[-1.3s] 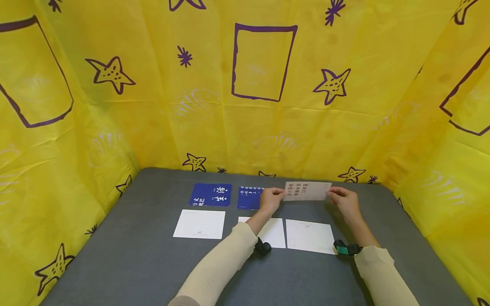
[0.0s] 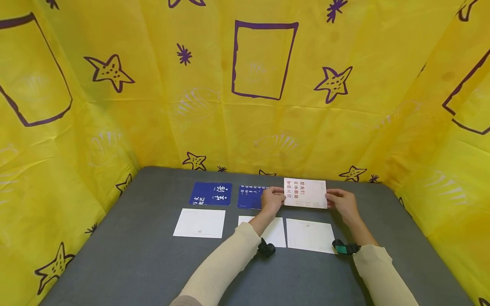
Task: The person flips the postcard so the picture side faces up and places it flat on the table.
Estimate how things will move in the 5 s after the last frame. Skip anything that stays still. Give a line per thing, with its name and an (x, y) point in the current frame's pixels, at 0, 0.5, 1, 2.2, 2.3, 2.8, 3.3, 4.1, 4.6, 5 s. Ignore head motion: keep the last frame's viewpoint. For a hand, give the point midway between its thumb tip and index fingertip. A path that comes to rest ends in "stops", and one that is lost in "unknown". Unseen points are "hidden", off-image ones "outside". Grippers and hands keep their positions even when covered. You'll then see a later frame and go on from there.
left hand: (284, 195) (285, 200) (286, 203) (267, 201) (263, 202) (240, 203) (222, 205) (191, 212) (178, 218) (180, 218)
right hand: (325, 194) (325, 197) (325, 200) (318, 203) (314, 204) (292, 201) (266, 205) (230, 216) (219, 221) (217, 221)

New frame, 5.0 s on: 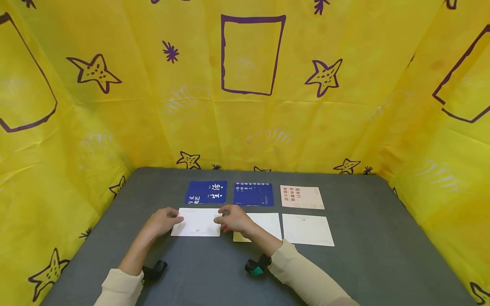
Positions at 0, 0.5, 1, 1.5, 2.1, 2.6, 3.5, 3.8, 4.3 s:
pale pink postcard with red and grey text: (198, 222) (197, 222) (197, 222) (197, 221) (198, 218) (197, 218) (198, 214) (198, 210) (200, 209)
left hand: (175, 218) (172, 221) (173, 222) (172, 222) (170, 221) (170, 221) (171, 212) (171, 208) (172, 208)
right hand: (212, 220) (212, 222) (217, 225) (219, 222) (219, 222) (217, 222) (216, 218) (217, 215) (220, 212)

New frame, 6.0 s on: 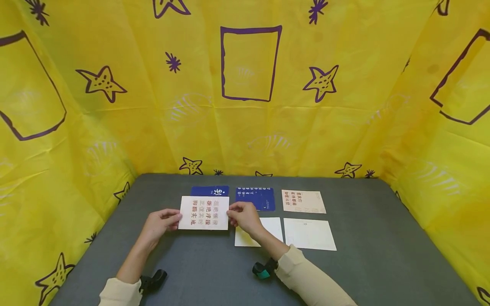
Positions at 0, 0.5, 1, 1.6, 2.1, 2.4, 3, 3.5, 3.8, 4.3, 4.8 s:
pale pink postcard with red and grey text: (204, 212) (204, 215) (203, 218) (202, 220) (202, 222) (202, 224) (200, 228) stops
left hand: (177, 216) (178, 220) (176, 222) (176, 224) (176, 228) (175, 229) (173, 231) (185, 226) (198, 225) (220, 226) (233, 230)
right hand: (224, 214) (223, 216) (221, 219) (221, 221) (221, 223) (221, 226) (219, 230) (227, 227) (243, 225) (265, 221) (275, 223)

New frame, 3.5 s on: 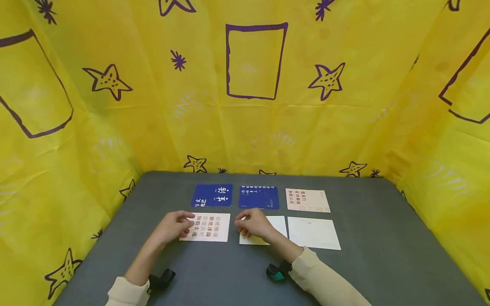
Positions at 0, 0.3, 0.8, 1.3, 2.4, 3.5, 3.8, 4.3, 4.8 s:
white postcard with dark text: (263, 230) (263, 230) (263, 230) (263, 230) (262, 230) (262, 231) (260, 229) (258, 223) (257, 218)
left hand: (189, 224) (203, 223) (224, 224) (237, 228) (240, 233) (238, 234) (236, 233) (231, 226) (231, 224)
right hand: (231, 225) (247, 224) (269, 220) (279, 221) (278, 223) (278, 224) (279, 224) (279, 223) (279, 218)

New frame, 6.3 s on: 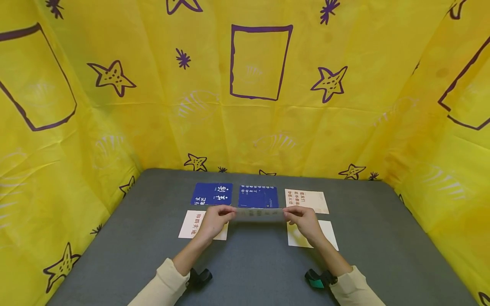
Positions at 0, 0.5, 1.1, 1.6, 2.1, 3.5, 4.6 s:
white postcard with dark text: (260, 215) (259, 213) (259, 213) (259, 213) (259, 215) (258, 227) (257, 228)
left hand: (233, 215) (232, 213) (232, 212) (233, 213) (233, 212) (232, 222) (281, 228)
right hand: (282, 214) (282, 215) (280, 216) (280, 216) (280, 217) (278, 227) (316, 223)

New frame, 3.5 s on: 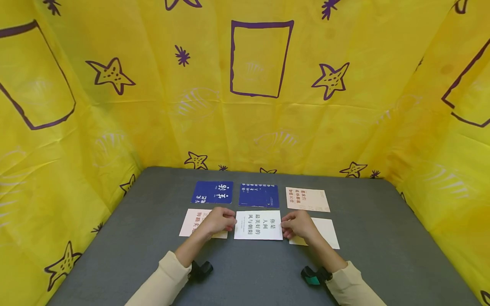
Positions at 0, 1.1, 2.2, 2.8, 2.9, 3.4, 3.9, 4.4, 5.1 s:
left hand: (233, 221) (282, 226) (295, 234) (295, 234) (294, 233) (289, 234) (286, 229) (285, 228) (289, 225)
right hand: (279, 226) (317, 222) (334, 227) stops

